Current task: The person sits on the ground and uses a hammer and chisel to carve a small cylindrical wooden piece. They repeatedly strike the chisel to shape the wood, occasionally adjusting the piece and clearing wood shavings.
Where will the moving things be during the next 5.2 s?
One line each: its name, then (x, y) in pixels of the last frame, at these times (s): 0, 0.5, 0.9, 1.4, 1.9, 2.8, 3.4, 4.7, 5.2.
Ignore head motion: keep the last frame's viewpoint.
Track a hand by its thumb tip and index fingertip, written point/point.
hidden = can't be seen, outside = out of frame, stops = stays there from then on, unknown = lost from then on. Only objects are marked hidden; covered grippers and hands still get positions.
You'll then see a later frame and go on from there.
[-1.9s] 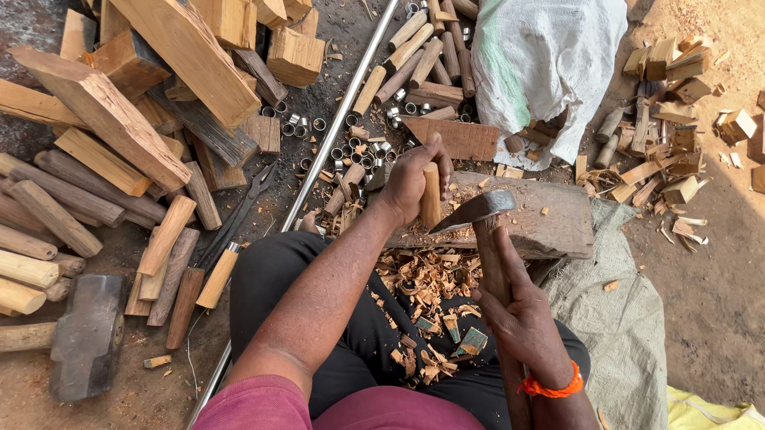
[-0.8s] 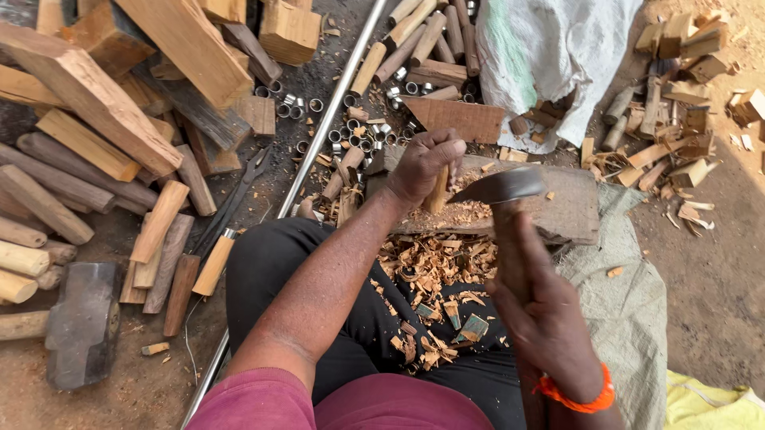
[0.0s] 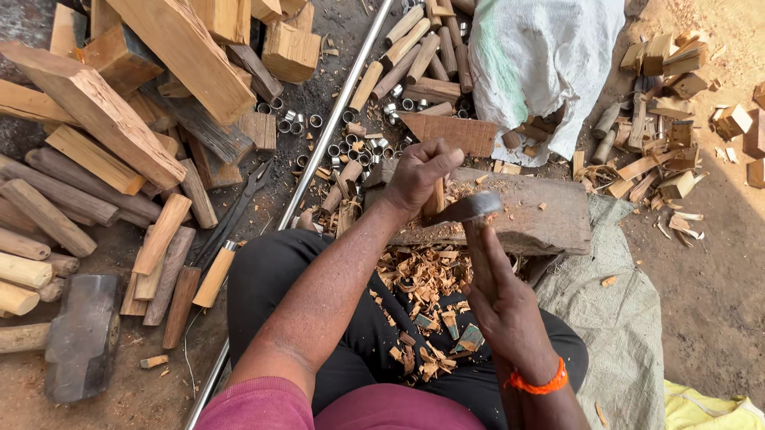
adze hammer with wooden handle: (476, 236) (545, 252) (533, 231) (532, 234) (519, 240) (531, 237) (486, 228) (478, 222) (473, 227)
left hand: (458, 153)/(442, 170) (445, 139)/(434, 171) (456, 144)/(444, 173) (459, 148)/(444, 175) (449, 130)/(440, 161) (455, 136)/(441, 161) (434, 127)/(431, 164) (453, 141)/(442, 169) (453, 140)/(446, 168)
right hand: (472, 293)/(495, 230) (514, 299)/(573, 222) (512, 294)/(558, 229) (507, 293)/(554, 229) (500, 298)/(541, 229) (507, 300)/(551, 229) (474, 289)/(501, 223) (472, 277)/(499, 206) (466, 285)/(491, 216)

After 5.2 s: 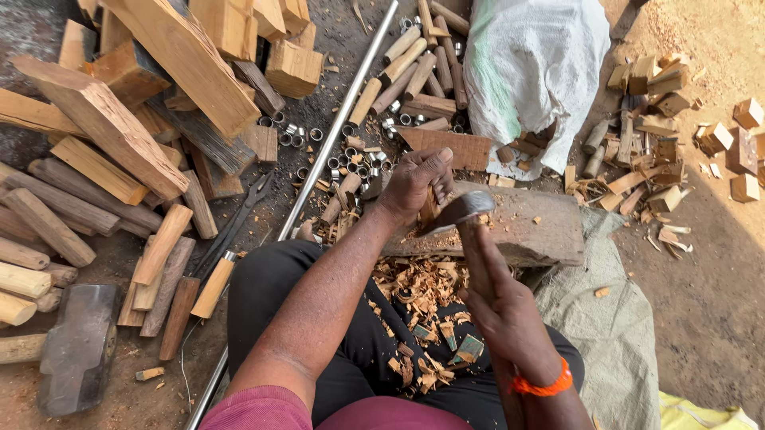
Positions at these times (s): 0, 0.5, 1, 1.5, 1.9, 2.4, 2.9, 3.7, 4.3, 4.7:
adze hammer with wooden handle: (470, 236) (479, 229) (500, 230) (507, 230) (488, 243) (498, 240) (483, 232) (547, 249) (475, 232) (491, 240)
left hand: (449, 153)/(442, 180) (447, 151)/(442, 178) (436, 140)/(430, 167) (423, 136)/(422, 169) (413, 128)/(427, 167) (429, 141)/(431, 179) (432, 142)/(434, 180) (438, 144)/(435, 180) (438, 145)/(439, 181) (436, 146)/(441, 181)
right hand: (465, 293)/(487, 225) (472, 286)/(492, 216) (487, 289)/(517, 226) (490, 292)/(524, 224) (474, 295)/(506, 240) (483, 301)/(513, 232) (479, 298)/(506, 230) (506, 298)/(544, 233) (468, 292)/(487, 225) (480, 297)/(503, 228)

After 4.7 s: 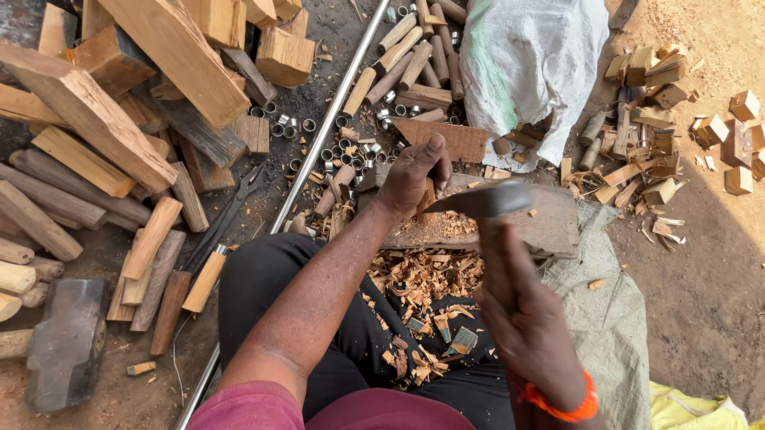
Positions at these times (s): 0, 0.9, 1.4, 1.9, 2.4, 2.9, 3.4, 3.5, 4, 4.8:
adze hammer with wooden handle: (493, 235) (494, 227) (475, 223) (466, 227) (472, 228) (465, 226) (476, 238) (487, 234) (499, 233) (466, 237)
small cylindrical wooden piece: (427, 193) (429, 191) (430, 188) (427, 192) (429, 194) (425, 192) (425, 198) (425, 200) (429, 204) (434, 208)
left hand: (437, 139)/(441, 175) (440, 139)/(444, 174) (435, 137)/(440, 170) (425, 133)/(431, 168) (423, 131)/(424, 163) (426, 131)/(424, 160) (429, 139)/(429, 175) (436, 143)/(432, 177) (456, 153)/(445, 184) (462, 160)/(449, 184)
right hand: (479, 293)/(505, 224) (483, 287)/(509, 220) (469, 280)/(489, 211) (464, 279)/(483, 210) (464, 282)/(486, 216) (459, 279)/(478, 216) (471, 300)/(492, 237) (482, 301)/(505, 232) (489, 298)/(517, 225) (465, 295)/(480, 227)

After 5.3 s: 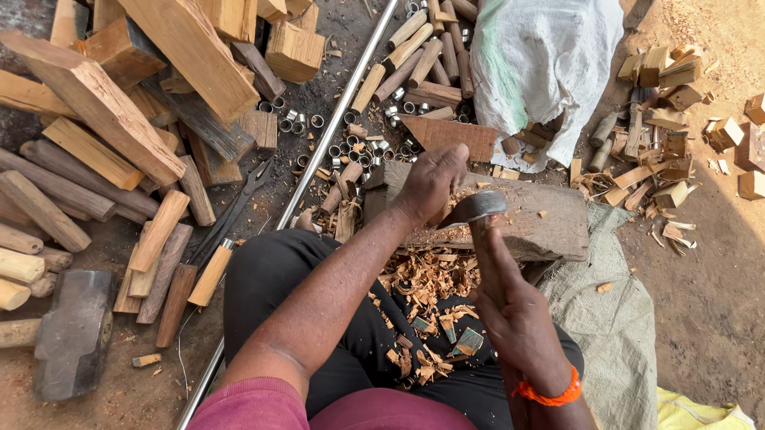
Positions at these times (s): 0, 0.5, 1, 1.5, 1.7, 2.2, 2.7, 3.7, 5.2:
adze hammer with wooden handle: (482, 236) (500, 236) (526, 238) (529, 237) (474, 235) (488, 235) (494, 241) (523, 246) (526, 241)
left hand: (459, 145)/(450, 175) (463, 152)/(449, 180) (461, 155)/(453, 184) (462, 155)/(449, 184) (462, 149)/(450, 181) (469, 163)/(452, 190) (464, 157)/(448, 186) (456, 147)/(447, 176) (455, 153)/(442, 183)
right hand: (472, 292)/(492, 226) (486, 296)/(518, 229) (506, 300)/(547, 242) (512, 299)/(553, 232) (469, 295)/(489, 221) (480, 293)/(503, 225) (483, 301)/(508, 228) (504, 301)/(544, 235) (501, 300)/(542, 228)

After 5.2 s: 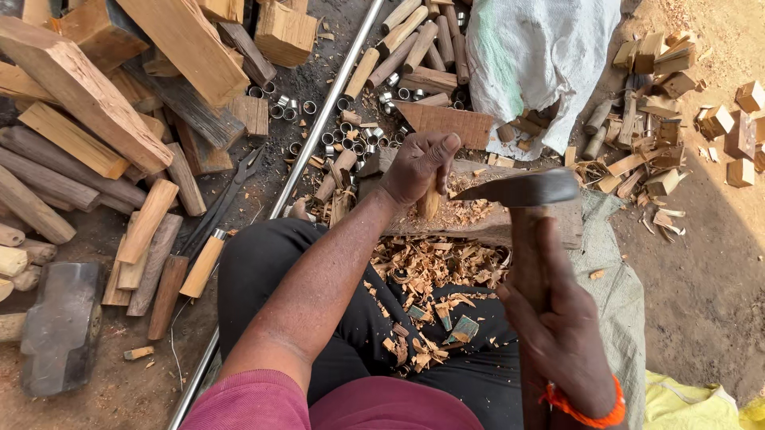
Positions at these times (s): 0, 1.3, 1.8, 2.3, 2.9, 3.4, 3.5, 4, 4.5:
adze hammer with wooden handle: (526, 233) (524, 232) (539, 241) (542, 238) (537, 236) (533, 239) (534, 236) (531, 234) (518, 219)
small cylindrical wooden piece: (429, 195) (434, 184) (461, 136) (471, 160) (461, 198) (474, 223) (468, 205) (445, 187) (436, 190)
left hand: (453, 142)/(440, 174) (454, 131)/(430, 149) (449, 128)/(461, 136) (463, 161)/(483, 142) (477, 204)/(469, 168) (491, 229)/(479, 221) (490, 196)/(492, 201) (466, 156)/(458, 169) (454, 159)/(455, 171)
right hand: (500, 292)/(542, 219) (503, 285)/(541, 228) (511, 281)/(555, 235) (514, 278)/(558, 232) (509, 281)/(554, 228) (509, 283)/(550, 232) (508, 282)/(554, 231) (507, 289)/(546, 232) (492, 280)/(533, 207)

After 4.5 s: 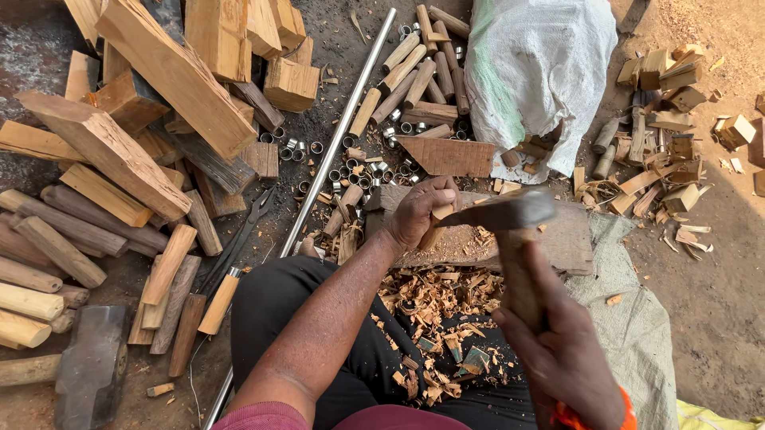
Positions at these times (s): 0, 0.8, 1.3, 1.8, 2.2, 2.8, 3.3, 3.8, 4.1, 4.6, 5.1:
adze hammer with wooden handle: (515, 252) (571, 271) (528, 254) (491, 246) (559, 259) (477, 242) (478, 249) (521, 244) (493, 247) (471, 250) (479, 248)
right hand: (495, 315)/(529, 239) (532, 329)/(599, 249) (504, 322)/(542, 248) (484, 319)/(504, 248) (512, 316)/(552, 241) (474, 316)/(494, 244) (476, 315)/(498, 243) (500, 311)/(538, 238) (484, 309)/(510, 236) (472, 317)/(490, 252) (477, 313)/(502, 245)

